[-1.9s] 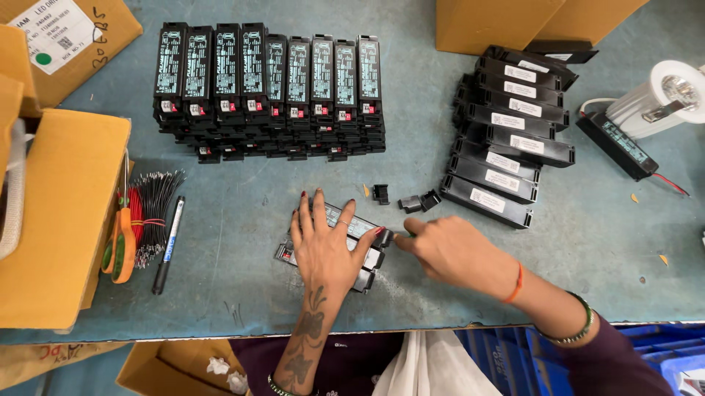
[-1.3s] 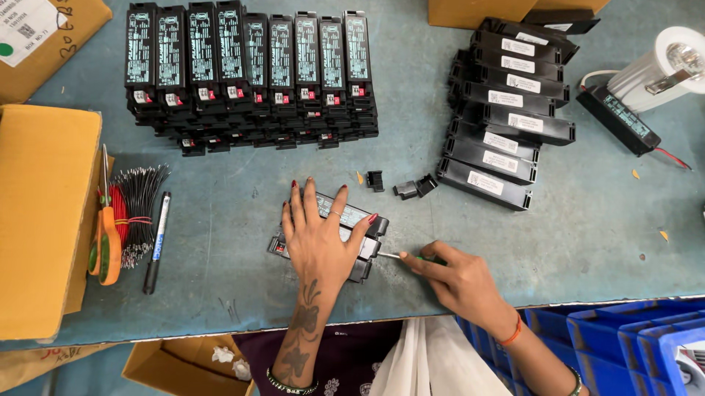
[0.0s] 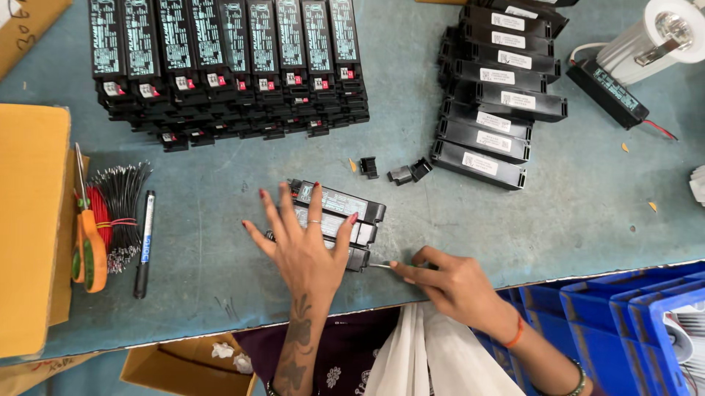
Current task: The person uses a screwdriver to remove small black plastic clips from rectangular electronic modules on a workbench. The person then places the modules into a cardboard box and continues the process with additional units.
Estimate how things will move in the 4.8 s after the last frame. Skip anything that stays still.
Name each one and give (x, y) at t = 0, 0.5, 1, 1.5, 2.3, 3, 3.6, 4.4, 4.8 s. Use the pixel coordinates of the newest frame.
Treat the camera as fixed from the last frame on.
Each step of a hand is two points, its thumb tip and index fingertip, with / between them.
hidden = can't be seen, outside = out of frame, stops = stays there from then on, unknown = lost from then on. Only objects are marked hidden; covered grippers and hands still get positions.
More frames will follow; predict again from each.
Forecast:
green-handled screwdriver: (405, 267) (398, 260) (381, 254) (368, 278) (390, 250) (367, 251) (379, 240) (400, 227) (399, 227)
three black LED driver modules: (327, 225) (325, 225) (322, 224) (321, 228) (319, 228) (314, 231) (315, 236) (300, 235) (301, 234)
small black plastic clip: (367, 234) (367, 234) (367, 234) (367, 234) (375, 245) (384, 247) (390, 248) stops
left hand: (349, 217)/(315, 187) (354, 221)/(318, 182) (355, 218)/(318, 181) (342, 205)/(335, 175) (346, 209)/(339, 190) (348, 213)/(345, 195) (346, 213)/(345, 197) (346, 222)/(349, 206) (346, 221)/(349, 204)
right hand: (423, 281)/(394, 268) (406, 269)/(375, 258) (405, 265)/(375, 255) (372, 279)/(373, 268) (391, 242)/(374, 233) (376, 243)/(360, 235) (391, 232)/(372, 218) (411, 239)/(395, 224) (408, 240)/(386, 222)

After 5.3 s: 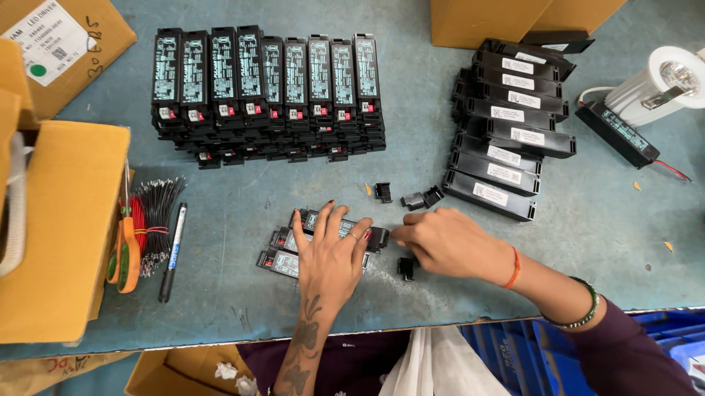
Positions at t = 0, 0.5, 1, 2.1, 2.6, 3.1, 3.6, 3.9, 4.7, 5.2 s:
green-handled screwdriver: (399, 238) (410, 236) (396, 252) (400, 244) (401, 243) (400, 243) (388, 261) (375, 264) (372, 263) (363, 282)
small black plastic clip: (379, 238) (409, 228) stops
left hand: (365, 240)/(368, 220) (367, 239)/(365, 222) (360, 238)/(364, 222) (359, 240)/(364, 222) (360, 239)/(364, 222) (359, 238)/(363, 222) (337, 242)/(336, 219) (337, 246)/(326, 220) stops
right hand: (411, 245)/(399, 240) (396, 255)/(402, 226) (393, 253)/(404, 238) (409, 259)/(398, 242) (410, 256)/(400, 240) (409, 254)/(401, 244) (413, 275)/(386, 259) (399, 278)/(371, 265) (397, 274)/(373, 264) (389, 295)/(362, 283)

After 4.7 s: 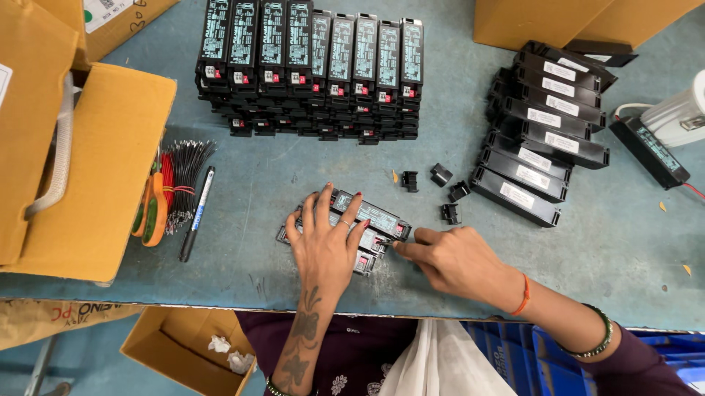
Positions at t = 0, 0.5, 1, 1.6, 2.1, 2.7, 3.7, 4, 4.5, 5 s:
green-handled screwdriver: (397, 245) (386, 261) (385, 262) (425, 274) (452, 240) (456, 234) (454, 236) (453, 235) (449, 237) (444, 236)
three black LED driver modules: (345, 233) (346, 232) (347, 230) (357, 228) (347, 223) (331, 212) (324, 206) (327, 203) (354, 193) (384, 46)
left hand: (366, 222)/(357, 196) (366, 223)/(358, 195) (367, 220)/(358, 194) (343, 274)/(366, 200) (333, 230)/(377, 202) (400, 262)/(386, 220) (355, 236)/(286, 193) (352, 228)/(288, 192) (375, 221)/(295, 173) (409, 59)/outside
right hand: (421, 259)/(397, 246) (411, 278)/(385, 264) (410, 275)/(383, 262) (430, 284)/(429, 273) (452, 248)/(454, 236) (458, 242)/(461, 229) (458, 242)/(460, 230) (457, 243)/(460, 230) (455, 243)/(458, 233) (450, 244)/(453, 232)

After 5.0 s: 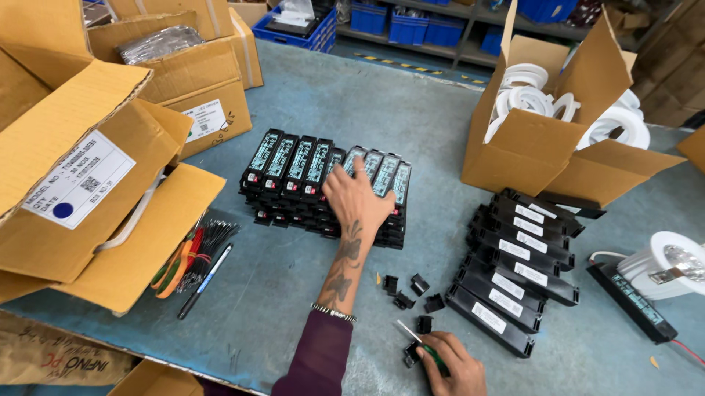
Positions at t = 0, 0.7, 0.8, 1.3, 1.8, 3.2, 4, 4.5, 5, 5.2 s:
green-handled screwdriver: (424, 346) (421, 348) (419, 347) (426, 335) (371, 315) stops
three black LED driver modules: (373, 179) (366, 177) (362, 174) (353, 171) stops
three black LED driver modules: (524, 256) (524, 256) (524, 256) (524, 256) (524, 256) (508, 258) (505, 267) stops
bunch of small black plastic clips: (413, 295) (413, 295) (413, 295) (413, 295) (413, 295) (413, 295) (403, 290) (367, 320) (282, 280) outside
left hand: (392, 190)/(358, 151) (391, 185)/(382, 151) (385, 180)/(377, 152) (399, 195)/(386, 164) (421, 363)/(426, 335) (363, 322)/(363, 302) (352, 318)/(365, 301) (346, 293)/(376, 285) (266, 246)/(278, 258) outside
right hand: (419, 350)/(422, 338) (415, 350)/(418, 340) (416, 350)/(419, 340) (423, 342)/(426, 331) (502, 297)/(508, 276) (478, 277)/(504, 222) (399, 302)/(395, 294) (352, 346)/(354, 323) (408, 327)/(402, 294) (424, 320)/(420, 295)

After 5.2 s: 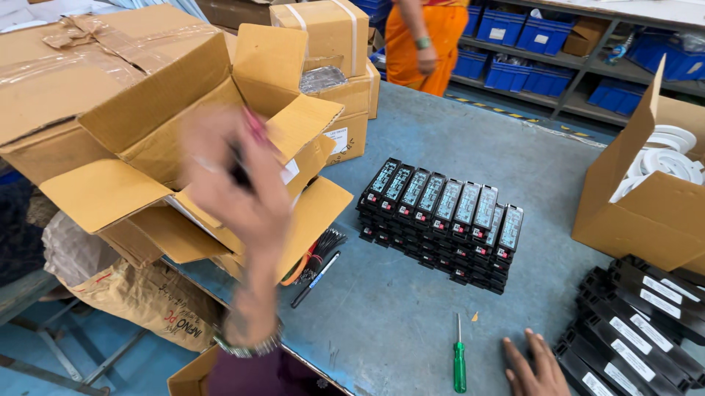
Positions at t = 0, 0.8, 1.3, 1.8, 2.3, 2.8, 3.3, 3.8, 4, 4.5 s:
green-handled screwdriver: (459, 353) (459, 353) (459, 353) (459, 353) (459, 353) (459, 353) (466, 352) (473, 351) (498, 341) (493, 333)
three black LED driver modules: (639, 335) (639, 335) (639, 335) (639, 335) (640, 329) (631, 298) (483, 314) (427, 307) (425, 315) (427, 313)
left hand: (260, 137)/(272, 141) (351, 271)/(377, 260) (246, 227)/(245, 212) (350, 239)/(350, 217) (424, 321)/(430, 310) (457, 345)/(454, 311) (475, 368)/(465, 273) (400, 342)/(451, 286) (402, 355)/(449, 297) (398, 289)/(400, 264)
right hand: (508, 370)/(508, 342) (506, 355)/(496, 339) (513, 355)/(510, 336) (627, 356)/(666, 331) (593, 349)/(617, 286) (584, 324)/(665, 268) (467, 358)/(507, 281) (476, 365)/(486, 332) (502, 367)/(510, 341) (488, 328)/(475, 325)

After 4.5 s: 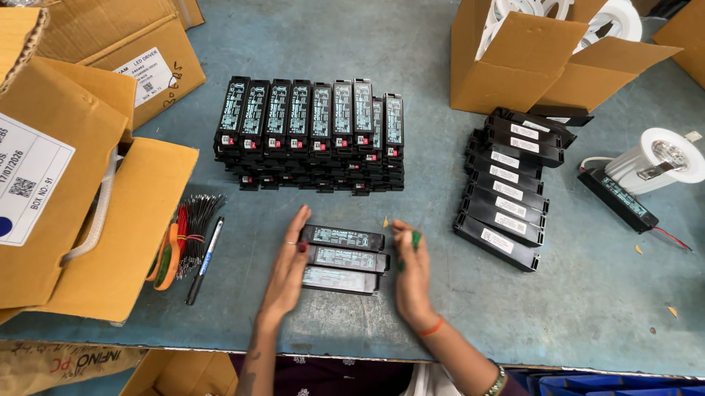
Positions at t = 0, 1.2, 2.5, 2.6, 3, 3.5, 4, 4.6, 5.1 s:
green-handled screwdriver: (414, 239) (399, 304) (392, 289) (404, 288) (407, 282) (402, 279) (396, 267) (414, 261) (409, 255)
three black LED driver modules: (343, 260) (342, 247) (343, 241) (344, 242) (345, 244) (343, 236) stops
left hand: (304, 245)/(301, 211) (379, 251)/(367, 215) (386, 246)/(362, 217) (386, 246)/(362, 217) (385, 247)/(363, 218) (385, 246)/(362, 218) (385, 244)/(361, 215) (384, 245)/(361, 218) (380, 241)/(363, 217)
right hand: (408, 238)/(396, 239) (411, 318)/(400, 295) (417, 306)/(391, 285) (429, 307)/(402, 283) (423, 298)/(404, 275) (415, 296)/(397, 274) (416, 279)/(393, 269) (425, 275)/(410, 257) (418, 269)/(400, 252)

